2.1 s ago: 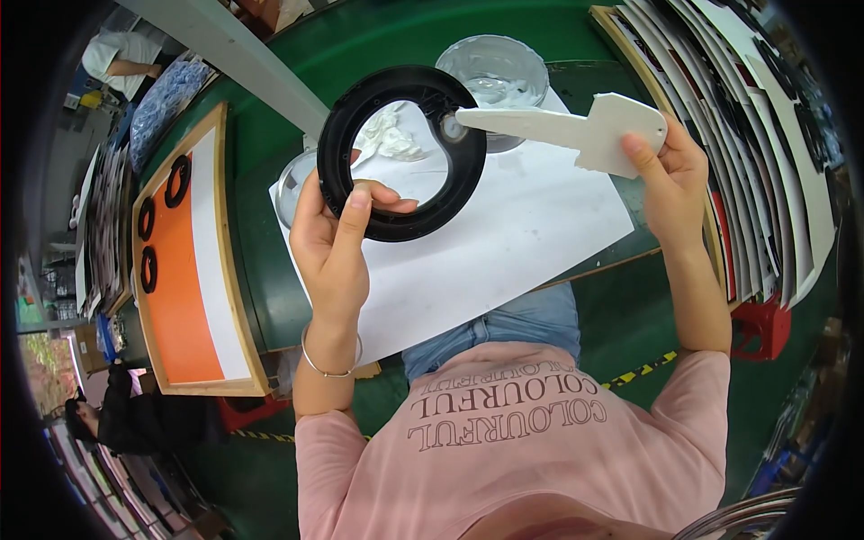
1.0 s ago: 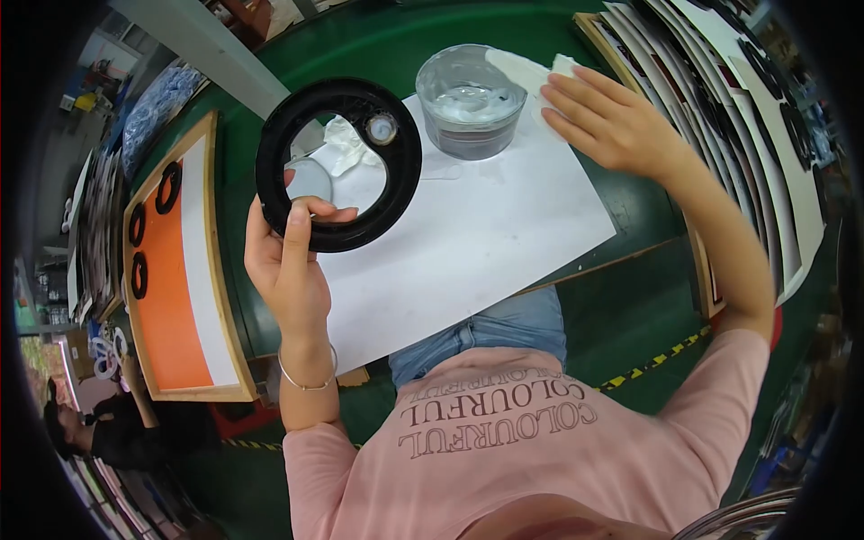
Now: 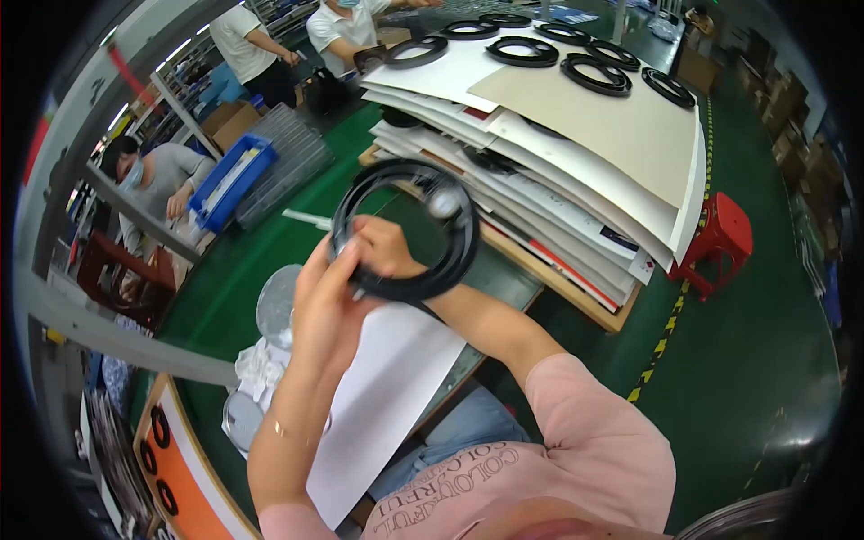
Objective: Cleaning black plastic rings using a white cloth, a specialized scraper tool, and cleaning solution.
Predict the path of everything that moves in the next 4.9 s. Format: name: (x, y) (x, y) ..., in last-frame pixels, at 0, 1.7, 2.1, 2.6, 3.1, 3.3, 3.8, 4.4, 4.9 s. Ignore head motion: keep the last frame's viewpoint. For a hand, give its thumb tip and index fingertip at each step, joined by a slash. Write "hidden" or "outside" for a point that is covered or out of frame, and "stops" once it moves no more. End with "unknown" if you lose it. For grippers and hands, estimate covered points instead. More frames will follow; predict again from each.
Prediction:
black plastic ring: (405, 229) hidden hidden (493, 56) stops
black plastic ring: (161, 427) (161, 427) (161, 427) (152, 430) (169, 486) (189, 486) (268, 469) hidden hidden
white plastic scraper: (321, 223) (373, 184) (377, 159) (359, 224) (292, 276) (295, 280) (307, 247) (303, 240) (305, 251)
left hand: (349, 240)/(362, 222) (213, 434)/(204, 424) (187, 423)/(192, 429) (152, 449)/(158, 446) (182, 526)/(177, 510) (202, 523)/(199, 506) (246, 469)/(248, 452) (214, 318)/(201, 311) (272, 250)/(255, 256)
right hand: (347, 237)/(342, 222) (395, 185)/(401, 182) (403, 165)/(396, 161) (377, 206)/(380, 206) (275, 254)/(270, 230) (276, 258)/(285, 238) (321, 220)/(318, 230) (329, 234)/(321, 217) (319, 229)/(312, 213)

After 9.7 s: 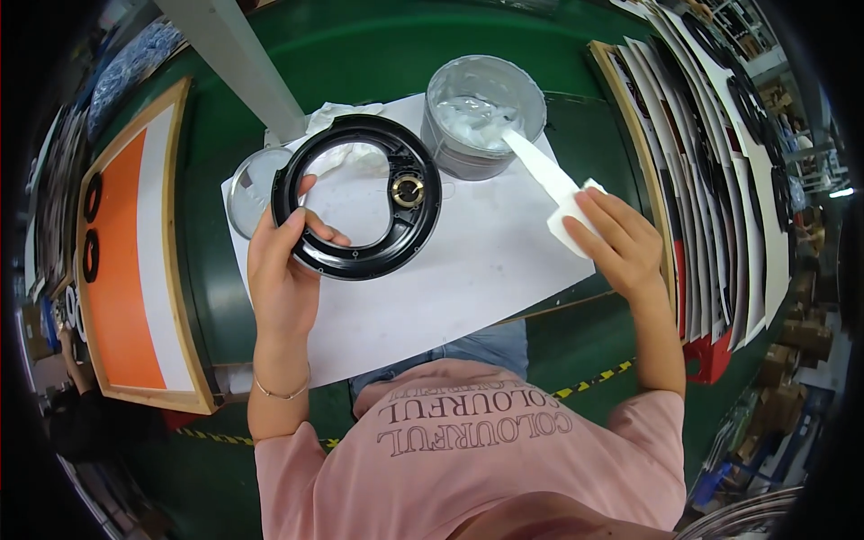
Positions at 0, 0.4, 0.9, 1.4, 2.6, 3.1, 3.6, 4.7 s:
black plastic ring: (356, 197) (360, 202) (355, 211) (372, 211) (396, 153) (424, 148) (421, 147) (397, 144)
white plastic scraper: (556, 189) (606, 152) (586, 162) (602, 120) (589, 132) (555, 187) (564, 195) (612, 158)
left hand: (294, 215)/(313, 179) (298, 222)/(314, 185) (296, 231)/(312, 194) (317, 229)/(329, 193) (328, 154)/(352, 136) (349, 141)/(380, 124) (346, 142)/(376, 122) (343, 154)/(355, 119)
right hand: (593, 226)/(579, 215) (649, 173)/(644, 152) (619, 170)/(607, 163) (643, 104)/(639, 67) (641, 172)/(652, 144) (597, 231)/(608, 231) (612, 238)/(619, 242) (660, 202)/(666, 184)

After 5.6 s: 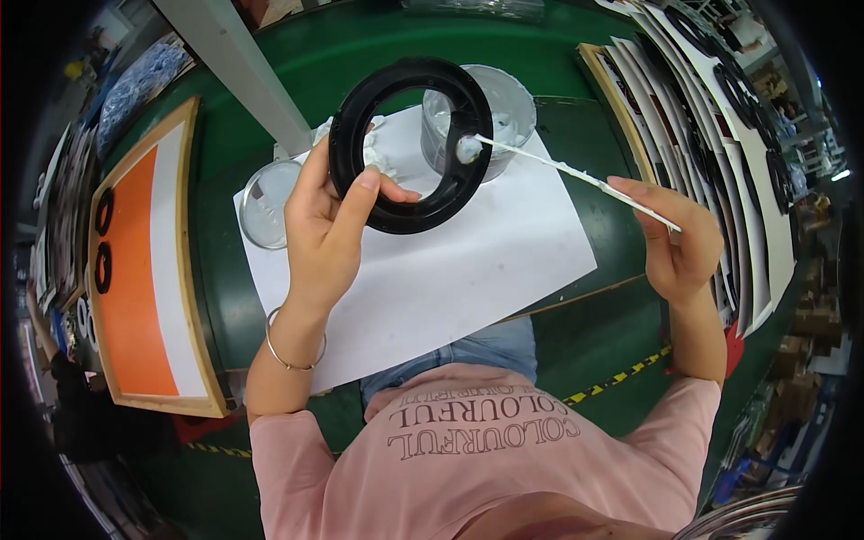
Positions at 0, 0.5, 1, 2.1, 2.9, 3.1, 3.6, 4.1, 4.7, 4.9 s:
black plastic ring: (410, 144) (412, 144) (405, 139) (410, 124) (417, 136) (425, 137) (384, 137) (354, 137) (398, 137) (400, 136)
white plastic scraper: (583, 178) (569, 179) (535, 177) (607, 173) (578, 161) (579, 157) (597, 117) (588, 187) (554, 176) (556, 179)
left hand: (371, 171)/(369, 125) (374, 173)/(372, 125) (376, 179)/(360, 125) (377, 160)/(370, 116) (383, 176)/(370, 117) (393, 181)/(379, 120) (354, 174)/(341, 122) (316, 168)/(312, 130) (369, 176)/(358, 122) (370, 184)/(354, 126)
right hand: (647, 203)/(643, 189) (625, 204)/(615, 190) (580, 185)/(569, 166) (656, 199)/(654, 173) (627, 180)/(627, 155) (632, 177)/(632, 155) (644, 132)/(639, 116) (633, 228)/(623, 211) (616, 205)/(603, 190) (603, 208)/(599, 189)

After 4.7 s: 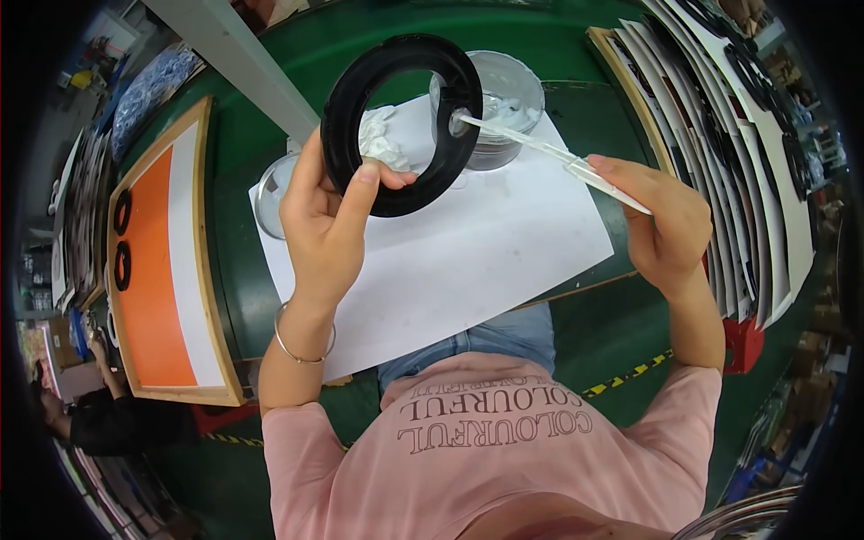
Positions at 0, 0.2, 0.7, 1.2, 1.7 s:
black plastic ring: (401, 124) (403, 123) (401, 130) (384, 113) (769, 129)
white plastic scraper: (562, 158) (564, 162) (526, 168) (540, 129) (588, 144)
left hand: (373, 164)/(361, 112) (376, 171)/(358, 116) (378, 179)/(356, 123) (354, 160)/(341, 113) (761, 97)/(747, 93)
right hand: (627, 187)/(612, 171) (614, 190)/(609, 170) (573, 183)/(553, 168) (585, 174)/(575, 150) (597, 148)/(597, 129)

